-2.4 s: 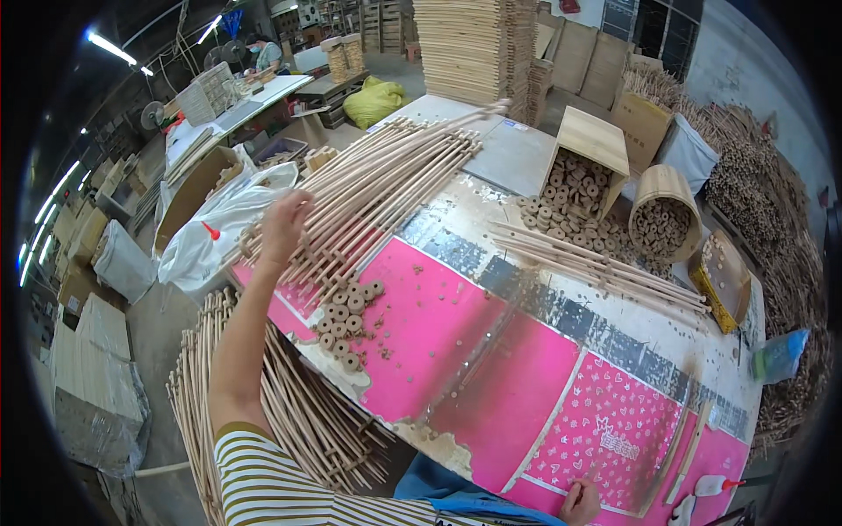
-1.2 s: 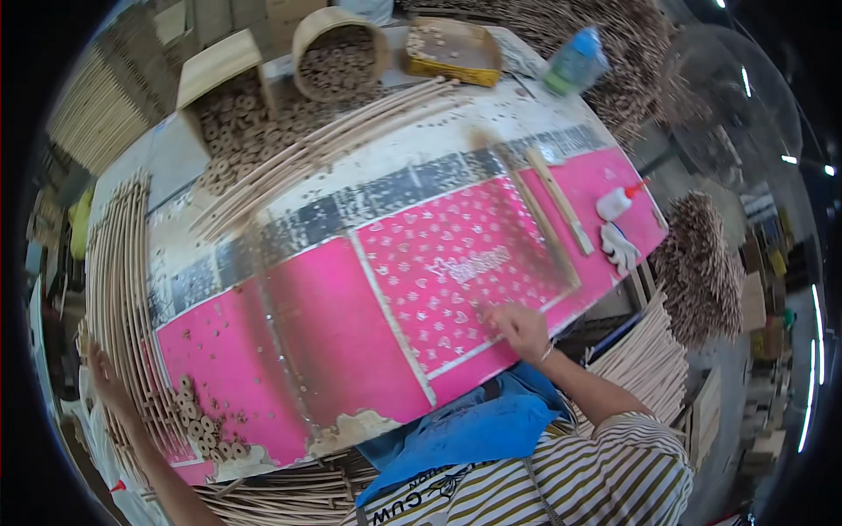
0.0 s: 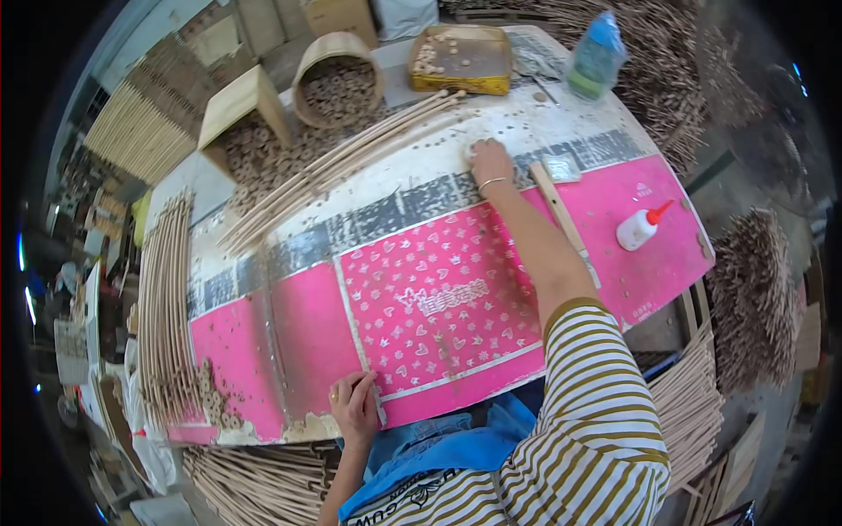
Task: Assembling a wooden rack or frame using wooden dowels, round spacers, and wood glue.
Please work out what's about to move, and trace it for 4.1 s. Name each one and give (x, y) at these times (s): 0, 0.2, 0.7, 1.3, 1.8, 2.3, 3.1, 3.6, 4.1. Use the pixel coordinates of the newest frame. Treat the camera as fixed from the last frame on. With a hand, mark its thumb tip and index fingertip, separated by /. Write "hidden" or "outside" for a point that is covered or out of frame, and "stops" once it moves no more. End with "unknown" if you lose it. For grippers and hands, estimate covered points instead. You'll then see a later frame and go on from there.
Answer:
white work glove: (470, 154) (473, 176) (425, 316) (278, 377) (502, 324) (614, 284) stops
bunch of ball-tipped wooden dowels: (335, 160) (335, 160) (335, 160) (335, 160) (335, 160) (335, 160) (335, 180) (413, 323) (418, 321)
left hand: (368, 388)/(371, 376) (364, 394)/(365, 379) (265, 410)/(259, 399) (266, 414)/(253, 406) (271, 363)/(250, 347) (317, 203)/(306, 158) (308, 201)/(324, 168) (372, 358)/(390, 321) (363, 338)/(380, 316)
right hand: (475, 158)/(476, 151) (481, 197)/(481, 186) (436, 306)/(438, 294) (284, 373)/(277, 363) (514, 332)/(520, 319) (569, 312)/(568, 304) (499, 328)/(496, 322) (495, 332)/(496, 317) (492, 326)/(489, 309)

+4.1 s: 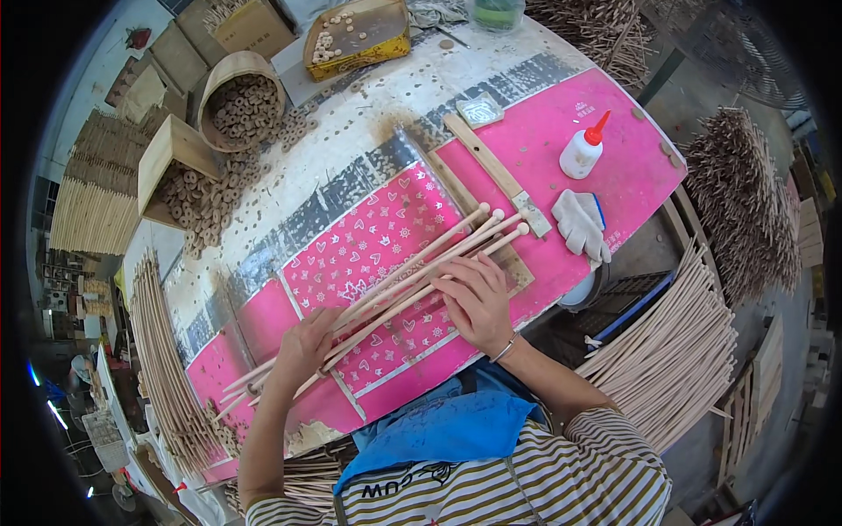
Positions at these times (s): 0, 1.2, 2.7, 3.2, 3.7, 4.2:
bunch of ball-tipped wooden dowels: (379, 305) (369, 289) (362, 272) (367, 275) (365, 281) (371, 283)
left hand: (329, 335)/(340, 310) (320, 298)/(325, 282) (319, 272)/(326, 247) (345, 277)/(341, 242) (366, 320)/(362, 262) (373, 319)/(364, 275)
right hand: (448, 297)/(437, 281) (413, 300)/(396, 283) (405, 283)/(399, 274) (416, 289)/(414, 280) (423, 303)/(424, 292) (427, 262)/(420, 256)

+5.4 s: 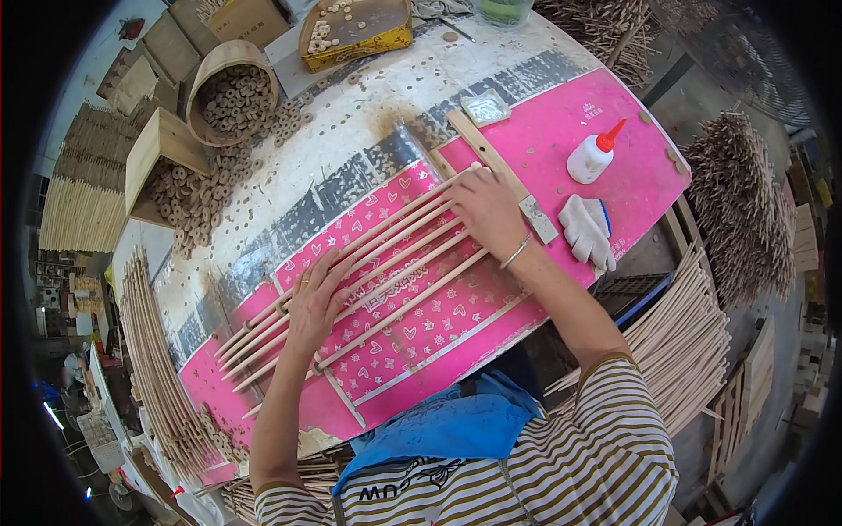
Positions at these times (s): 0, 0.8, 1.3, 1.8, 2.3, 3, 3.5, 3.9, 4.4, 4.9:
white glue bottle with red nozzle: (591, 158) (591, 158) (591, 158) (591, 158) (592, 155) (514, 183) (510, 187) (509, 188) (508, 193) (511, 200)
ball-tipped wooden dowel with spacers: (388, 320) (388, 320) (389, 320) (384, 302) (384, 299) (378, 303) stops
left hand: (346, 291)/(347, 260) (327, 272)/(337, 246) (336, 267)/(349, 248) (399, 306)/(364, 246) (402, 299)/(365, 247) unknown
right hand: (453, 208)/(450, 199) (500, 193)/(501, 190) (512, 225)/(515, 216) (581, 188)/(588, 183) (573, 161)/(593, 145) (518, 198)/(526, 162) (515, 197)/(521, 169) (514, 195)/(520, 171) (512, 197)/(517, 176) (514, 204)/(521, 181)

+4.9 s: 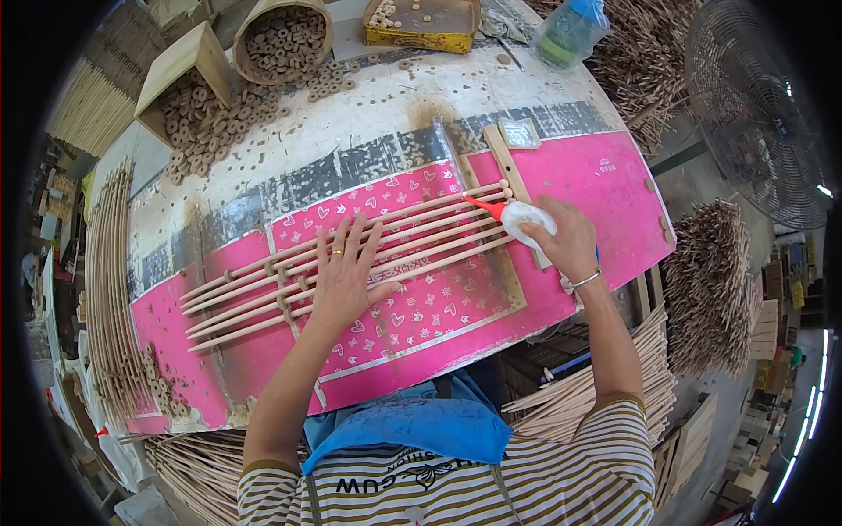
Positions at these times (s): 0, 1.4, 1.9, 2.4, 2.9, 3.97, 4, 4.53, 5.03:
white glue bottle with red nozzle: (525, 221) (527, 234) (526, 221) (533, 234) (532, 240) (534, 257) stops
right hand: (525, 226)/(536, 208) (528, 239)/(539, 221) (526, 226)/(539, 210) (533, 239)/(546, 222) (534, 245)/(547, 227) (535, 262)/(547, 243) (534, 263)/(546, 244) stops

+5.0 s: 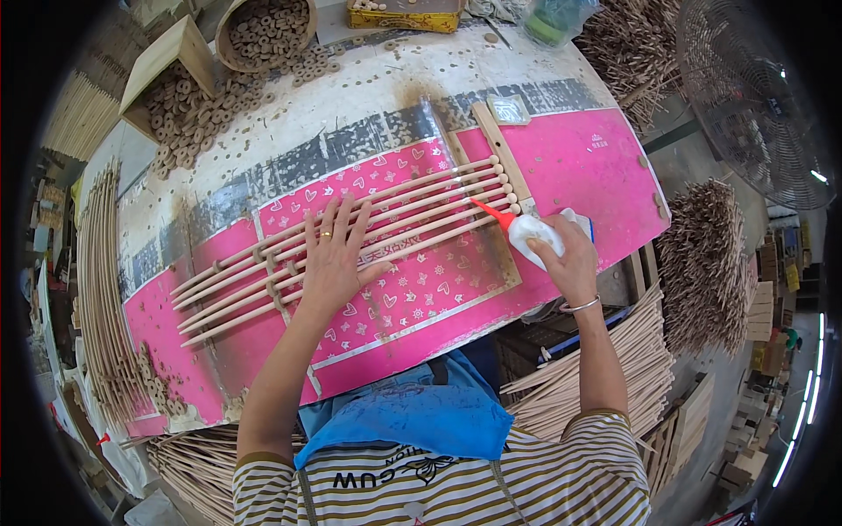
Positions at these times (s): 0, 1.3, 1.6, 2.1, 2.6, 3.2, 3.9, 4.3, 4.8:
white glue bottle with red nozzle: (531, 237) (537, 255) (534, 264) (550, 243) (560, 159) (559, 166) stops
bunch of ball-tipped wooden dowels: hidden hidden (341, 239) (337, 237) (341, 228) (334, 225) stops
ball-tipped wooden dowel with spacers: hidden hidden (353, 269) (350, 268) (352, 267) (332, 270) (329, 272) (383, 299) (368, 295)
right hand: (532, 243)/(545, 225) (538, 260)/(548, 245) (535, 270)/(545, 256) (552, 247)/(560, 233) (558, 160)/(571, 153) (525, 180)/(528, 164) (386, 327)/(377, 318) (310, 374)/(302, 357) (398, 276)/(388, 262)

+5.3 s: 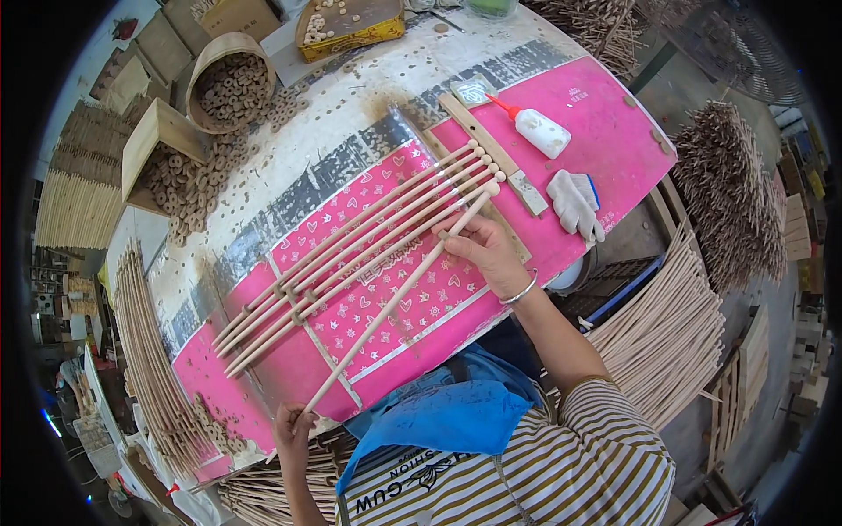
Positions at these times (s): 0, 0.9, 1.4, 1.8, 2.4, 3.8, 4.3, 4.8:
white glue bottle with red nozzle: (539, 131) (539, 131) (539, 131) (539, 131) (539, 131) (539, 240) (541, 242) (539, 120)
ball-tipped wooden dowel with spacers: (391, 305) (397, 317) (399, 319) (399, 317) (382, 314) stops
left hand: (305, 410)/(309, 411) (312, 400)/(306, 388) (318, 390)/(314, 389) (313, 383)/(310, 381) (311, 383)/(308, 380) (322, 380)/(318, 376) stops
right hand: (445, 242)/(433, 229) (467, 264)/(455, 244) (473, 277)/(462, 251) (476, 270)/(469, 249) (544, 183)/(548, 172) (554, 258)/(555, 217) (559, 259)/(560, 218) (539, 131)/(551, 111)

